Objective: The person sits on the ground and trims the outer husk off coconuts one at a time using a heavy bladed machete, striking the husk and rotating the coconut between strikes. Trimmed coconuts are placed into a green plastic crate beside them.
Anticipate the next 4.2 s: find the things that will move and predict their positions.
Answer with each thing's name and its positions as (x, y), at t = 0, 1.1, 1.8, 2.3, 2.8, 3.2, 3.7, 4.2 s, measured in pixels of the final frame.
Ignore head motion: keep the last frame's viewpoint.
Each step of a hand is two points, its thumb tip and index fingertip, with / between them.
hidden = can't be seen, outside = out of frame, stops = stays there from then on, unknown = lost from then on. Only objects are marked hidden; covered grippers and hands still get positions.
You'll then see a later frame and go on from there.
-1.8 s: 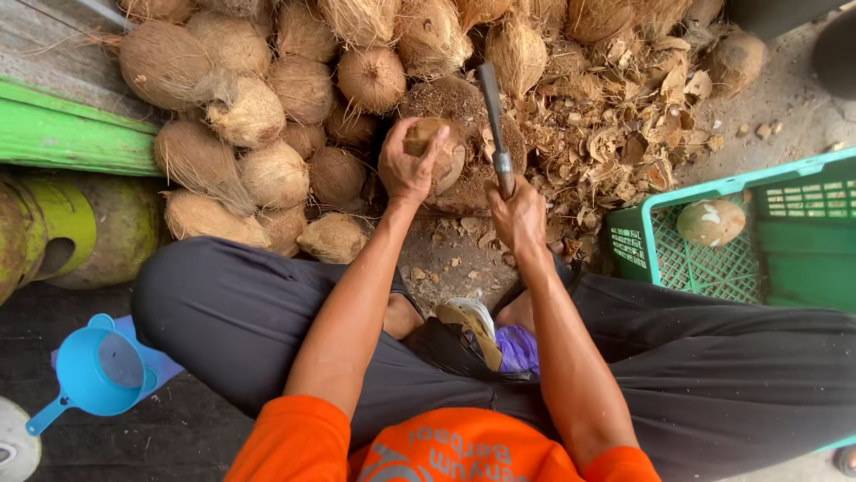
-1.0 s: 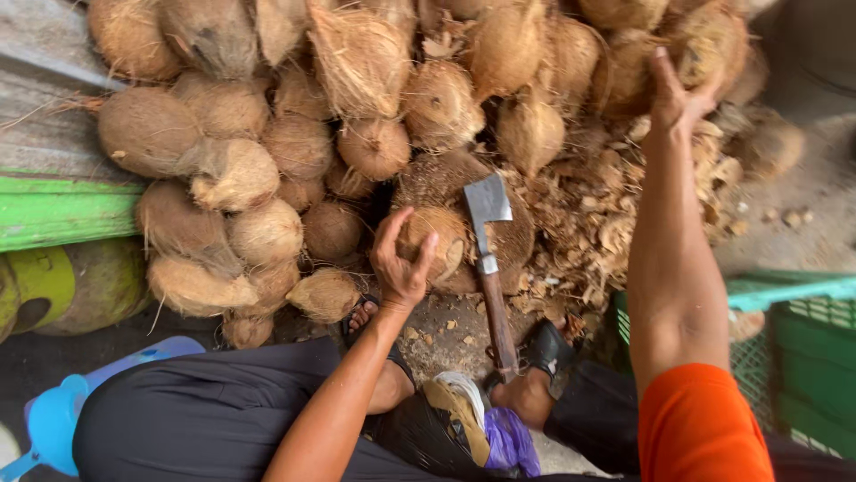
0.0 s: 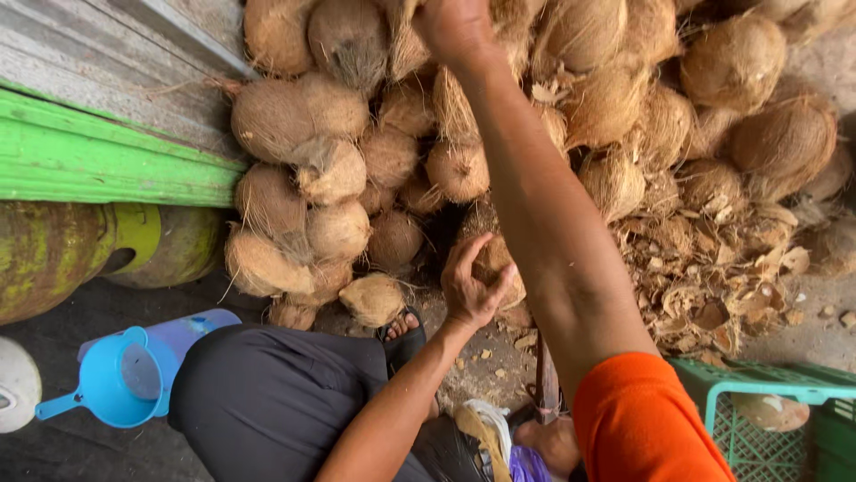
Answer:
partly trimmed coconut: (495, 270) (512, 267) (514, 262) (511, 267) stops
large oval brown coconut: (782, 141) (790, 129) (493, 45) (403, 127) stops
round hairy tan coconut: (712, 189) (712, 189) (712, 189) (712, 189) (713, 182) (719, 182) (606, 81) (575, 79)
round coconut with grey patch: (833, 248) (833, 248) (833, 248) (833, 248) (833, 248) (833, 248) (833, 248) outside
right hand: (431, 4)/(415, 4) (725, 149)/(850, 104) (474, 102)/outside (451, 150)/(444, 114) (678, 195)/(730, 162) (687, 201)/(759, 152) (571, 102)/(661, 4) (840, 224)/outside

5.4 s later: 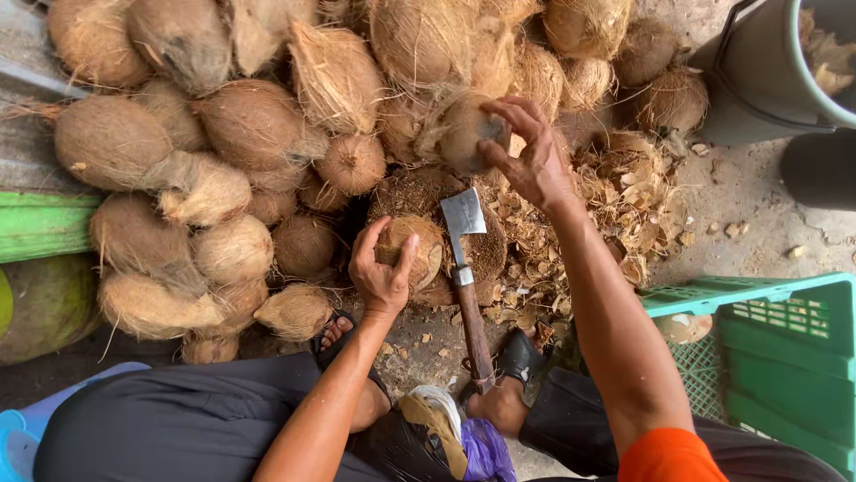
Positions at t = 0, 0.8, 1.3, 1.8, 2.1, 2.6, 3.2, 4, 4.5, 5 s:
shaggy tan coconut: (629, 154) (625, 158) (695, 106) (497, 62) (337, 26) (337, 26) hidden hidden hidden hidden
tufted brown coconut: (671, 99) (671, 99) (671, 99) (671, 99) (671, 99) (663, 119) (529, 95) (315, 219) stops
right hand: (480, 139)/(495, 94) (611, 163)/(641, 163) (671, 141)/(732, 105) unknown

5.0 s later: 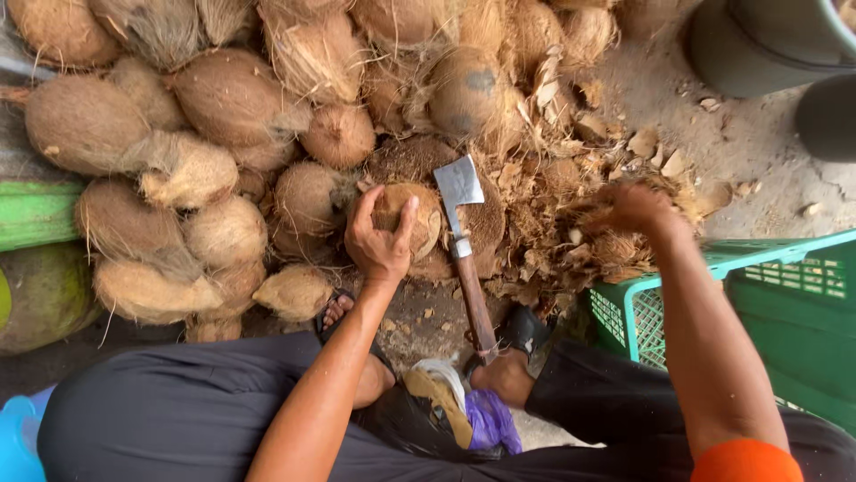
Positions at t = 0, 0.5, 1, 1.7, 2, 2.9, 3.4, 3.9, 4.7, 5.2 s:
machete with wooden handle: (461, 246) (461, 246) (461, 246) (461, 246) (461, 246) (499, 262) (550, 245) (552, 255) (484, 235) (468, 237)
partly trimmed coconut: (404, 221) (403, 220) (410, 209) (411, 200) (385, 213) (406, 198) stops
small round brown coconut: (562, 178) (549, 171) (600, 150) (308, 110) (240, 181) (376, 294) stops
left hand: (412, 199)/(384, 187) (411, 198)/(382, 186) (418, 189)/(391, 178) (394, 182)/(414, 165) (387, 177)/(401, 165) (418, 174)/(387, 169) (393, 154)/(397, 168) (389, 158)/(395, 163) (395, 161)/(393, 160) (402, 165)/(395, 159)
right hand: (580, 216)/(587, 191) (523, 195)/(562, 135) (575, 190)/(635, 115) (324, 184)/(303, 55) (337, 188)/(333, 138) (486, 288)/(492, 260) (518, 272)/(514, 276) (505, 273)/(497, 287) (456, 254)/(459, 265) (454, 246)/(456, 265)

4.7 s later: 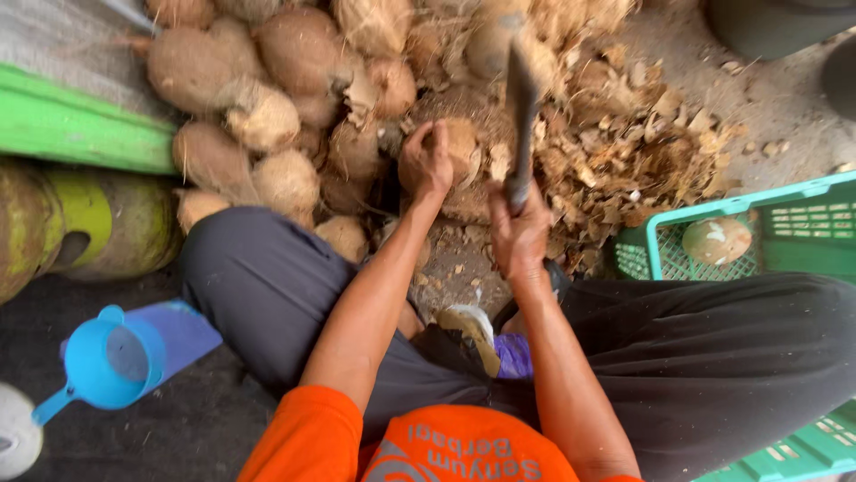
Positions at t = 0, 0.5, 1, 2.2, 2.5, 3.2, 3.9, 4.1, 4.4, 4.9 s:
machete with wooden handle: (518, 181) (501, 193) (532, 178) (509, 191) (547, 184) (523, 186) (503, 196) (531, 194) (528, 187) (499, 200)
left hand: (437, 121)/(434, 127) (443, 122)/(435, 126) (445, 119)/(447, 128) (449, 118)/(442, 110) (446, 115)/(447, 124) (447, 116)/(446, 127) (440, 123)/(415, 129) (445, 119)/(433, 125) (453, 112)/(444, 130) (452, 109)/(444, 128)
right hand: (492, 195)/(494, 207) (489, 198)/(491, 217) (500, 190)/(504, 213) (493, 213)/(504, 208) (509, 200)/(511, 225) (492, 202)/(495, 221) (486, 217)/(491, 230) (508, 212)/(512, 230) (500, 205)/(501, 226) (489, 208)/(486, 216)

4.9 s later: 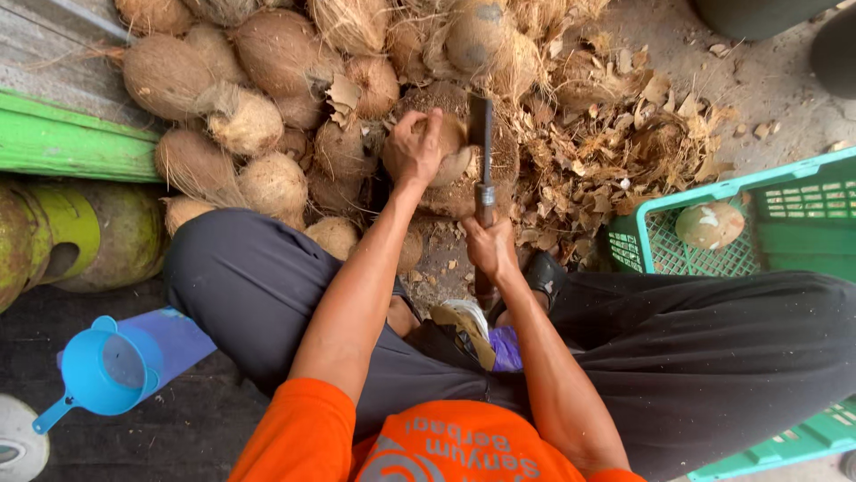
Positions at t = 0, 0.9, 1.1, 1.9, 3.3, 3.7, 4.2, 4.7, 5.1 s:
machete with wooden handle: (486, 195) (498, 180) (498, 186) (495, 198) (505, 175) (507, 169) (508, 178) (488, 195) (516, 184)
right hand: (475, 203)/(474, 212) (472, 201)/(481, 219) (472, 206)/(480, 217) (472, 221)/(481, 238) (475, 197)/(479, 217) (477, 194)/(481, 214) (476, 197)/(482, 214) (467, 216)/(476, 230) (492, 207)/(501, 226)

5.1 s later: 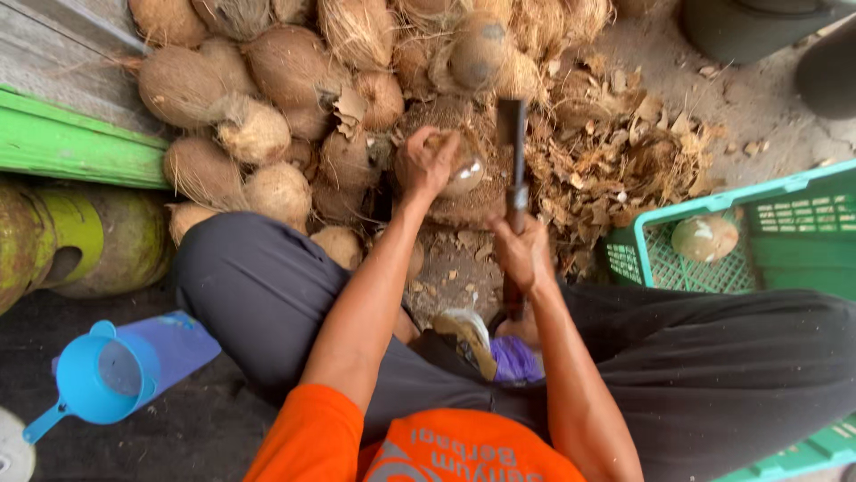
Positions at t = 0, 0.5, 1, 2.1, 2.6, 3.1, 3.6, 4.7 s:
machete with wooden handle: (516, 197) (560, 182) (545, 191) (519, 199) (484, 211) (525, 193) (494, 210) (494, 210)
left hand: (454, 125)/(445, 138) (450, 124)/(444, 143) (447, 124)/(441, 148) (449, 125)/(441, 147) (420, 128)/(421, 137) (443, 124)/(438, 135) (448, 126)/(440, 133) (448, 134)/(443, 141)
right hand: (493, 218)/(501, 237) (508, 210)/(511, 232) (498, 207)/(501, 233) (489, 213)/(494, 232) (468, 233)/(468, 242) (490, 214)/(500, 241) (478, 220)/(485, 241) (476, 221)/(485, 232)

